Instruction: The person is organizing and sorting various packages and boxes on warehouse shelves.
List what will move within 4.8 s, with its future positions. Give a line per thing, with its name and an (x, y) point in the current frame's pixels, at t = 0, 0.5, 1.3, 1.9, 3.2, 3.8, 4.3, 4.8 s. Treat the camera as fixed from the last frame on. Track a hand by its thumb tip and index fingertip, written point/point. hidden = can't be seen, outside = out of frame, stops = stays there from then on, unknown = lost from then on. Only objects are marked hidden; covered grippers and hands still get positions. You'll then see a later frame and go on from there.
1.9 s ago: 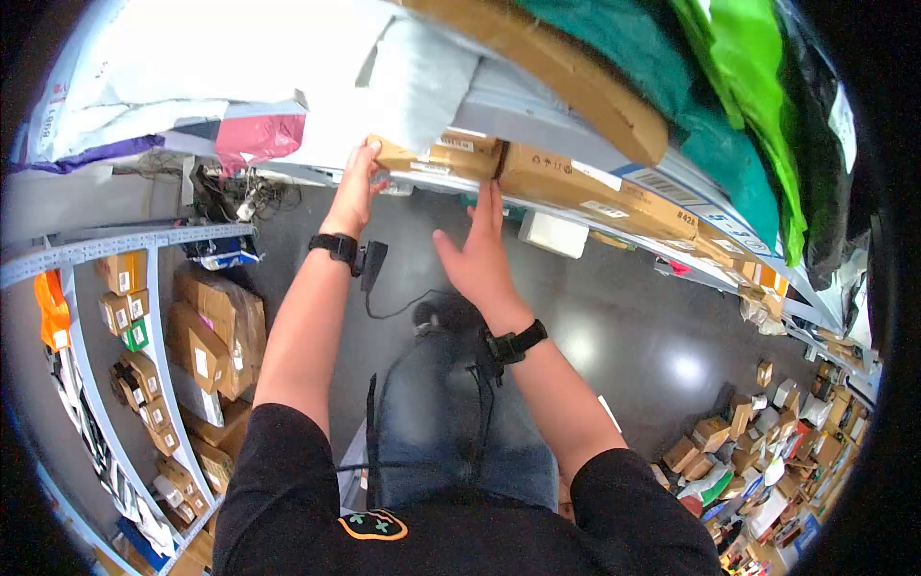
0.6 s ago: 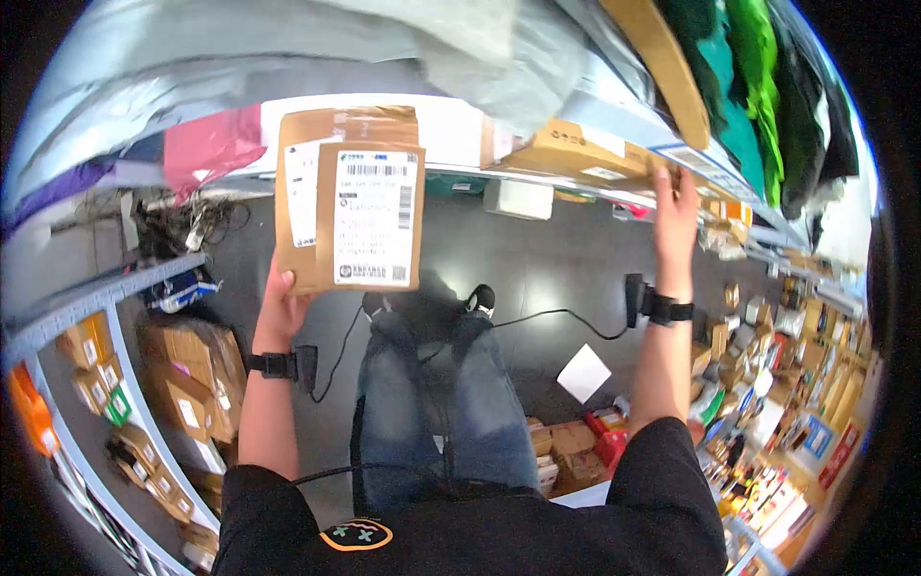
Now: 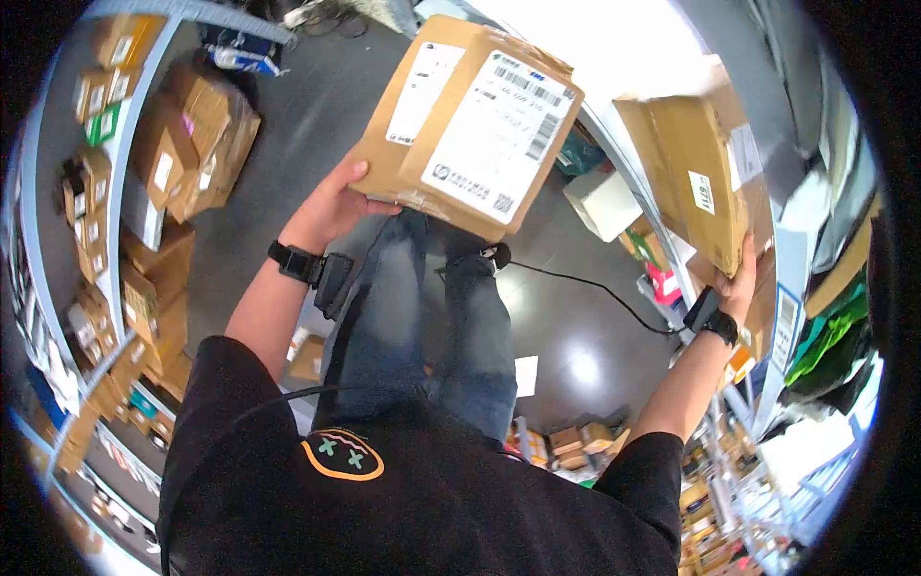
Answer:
stack of two cardboard boxes with white labels: (468, 127) (403, 174) (701, 233) (704, 198) (710, 207) stops
long cardboard box labeled 6711: (694, 173) (609, 46) (578, 13) (578, 13) (620, 47) (611, 31) stops
left hand: (364, 158)/(395, 149) (315, 226)/(338, 176) (649, 215)/(642, 174) (667, 176)/(660, 139) outside outside outside outside
right hand: (747, 236)/(734, 224) (691, 89)/(685, 79) (731, 311)/(716, 268) (731, 231)/(721, 221) (701, 127)/(720, 136) (700, 104)/(717, 118) (687, 86)/(709, 105) (694, 96)/(693, 91)

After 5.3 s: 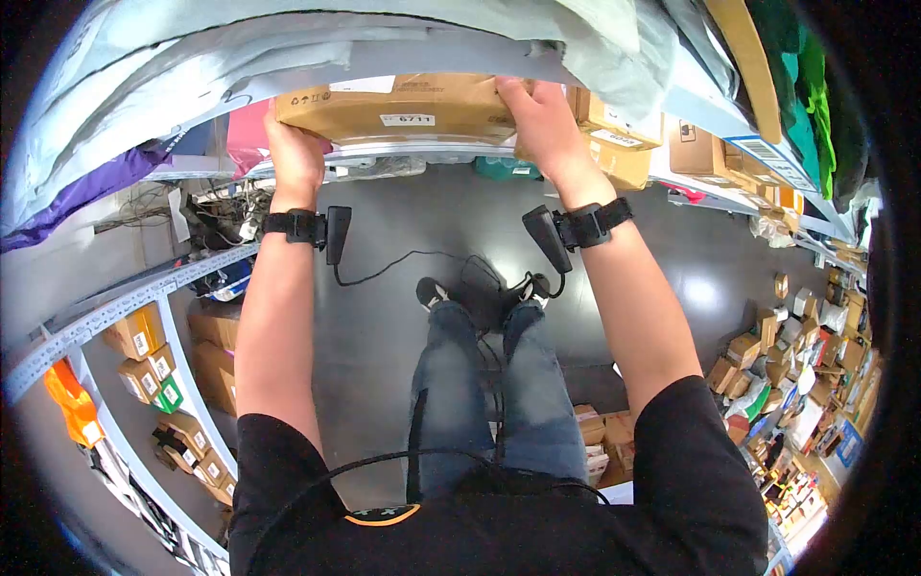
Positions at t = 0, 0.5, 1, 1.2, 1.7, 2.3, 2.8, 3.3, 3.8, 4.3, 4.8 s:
stack of two cardboard boxes with white labels: (612, 137) (612, 137) (612, 135) (611, 130) (632, 129) (697, 147) stops
long cardboard box labeled 6711: (396, 111) (395, 112) (425, 102) stops
cardboard box labeled 5695: (748, 163) (748, 163) (748, 163) (748, 163) (748, 163) (748, 163) (747, 160) (714, 142) (711, 140) (702, 139) (704, 143)
flat brown cardboard box: (701, 153) (701, 153) (701, 153) (701, 153) (701, 153) (701, 153) (711, 174) (678, 164) stops
left hand: (277, 99)/(306, 89) (279, 111)/(305, 96) (546, 157)/(525, 132) (543, 147)/(528, 128) (536, 135)/(533, 127) (676, 203)/(663, 180) (725, 164)/(713, 131) (691, 158)/(677, 134) (685, 161)/(683, 124) (678, 149)/(669, 147) (678, 152)/(668, 136)
right hand: (501, 78)/(505, 96) (496, 98)/(503, 76) (634, 153)/(639, 131) (634, 131)/(628, 116) (626, 121)/(629, 116) (748, 219)/(752, 211) (751, 179)/(748, 168) (727, 174)/(726, 157) (722, 164)/(733, 140) (713, 165)/(730, 136) (714, 168)/(726, 144)

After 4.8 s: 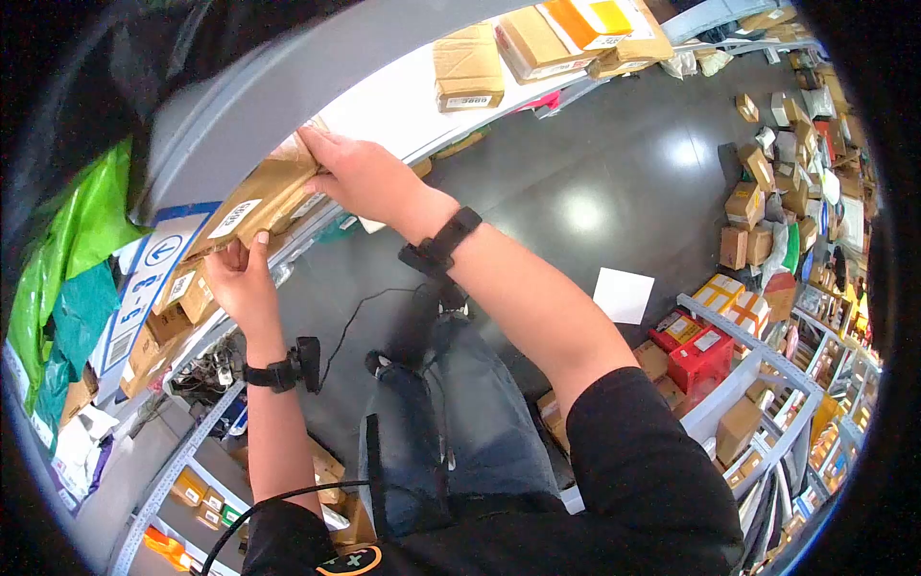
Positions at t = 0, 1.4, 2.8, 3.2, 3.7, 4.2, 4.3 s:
cardboard box labeled 5695: (256, 199) (256, 192) (335, 144) (421, 103) (428, 112) (389, 106) (389, 106)
small taped cardboard box: (468, 69) (376, 120) (467, 80) (494, 66) (483, 75) (476, 62) (476, 62)
left hand: (259, 231)/(238, 232) (199, 219)/(195, 196) (242, 154)/(247, 139) (416, 131)/(387, 85) (445, 135)/(446, 69) (405, 92)/(394, 66) (365, 192)/(373, 168)
right hand: (313, 186)/(307, 132) (408, 155)/(384, 99) (456, 99)/(469, 47) (484, 111)/(484, 58) (502, 95)/(490, 65) (569, 268)/(570, 245) (582, 293)/(583, 270)

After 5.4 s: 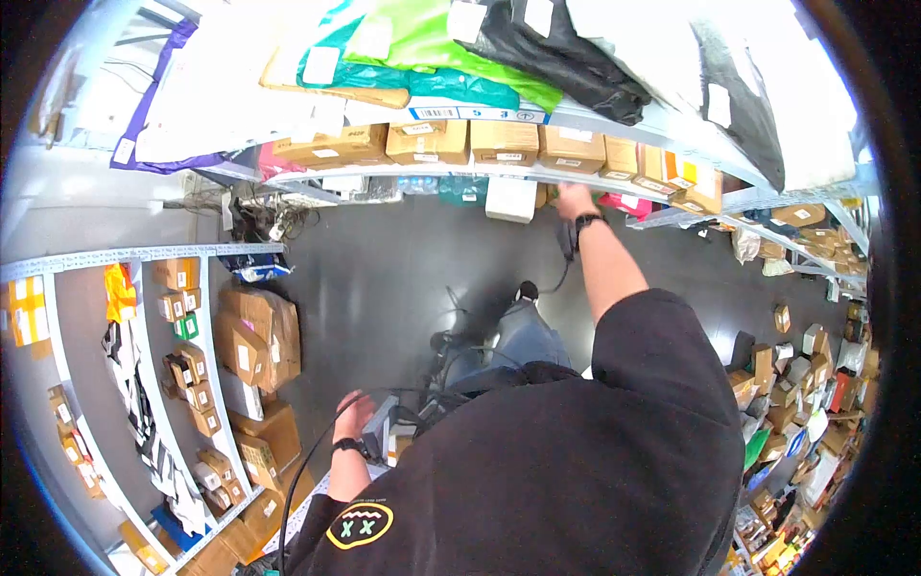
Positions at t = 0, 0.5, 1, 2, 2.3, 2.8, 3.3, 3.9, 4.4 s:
left hand: (354, 395)/(360, 394) (369, 324)/(367, 329) (427, 352)/(424, 354) (441, 367)/(441, 376) (460, 358)/(462, 362) (563, 402)/(562, 402) (577, 417)/(576, 415) (555, 448)/(558, 453) (590, 465)/(582, 459)
right hand: (555, 195)/(562, 193) (652, 365)/(636, 367) (659, 401)/(657, 402) (683, 311)/(676, 312) (699, 246)/(691, 249) (698, 190)/(688, 197) (691, 178)/(683, 190) (670, 227)/(671, 226) (663, 258)/(662, 262)

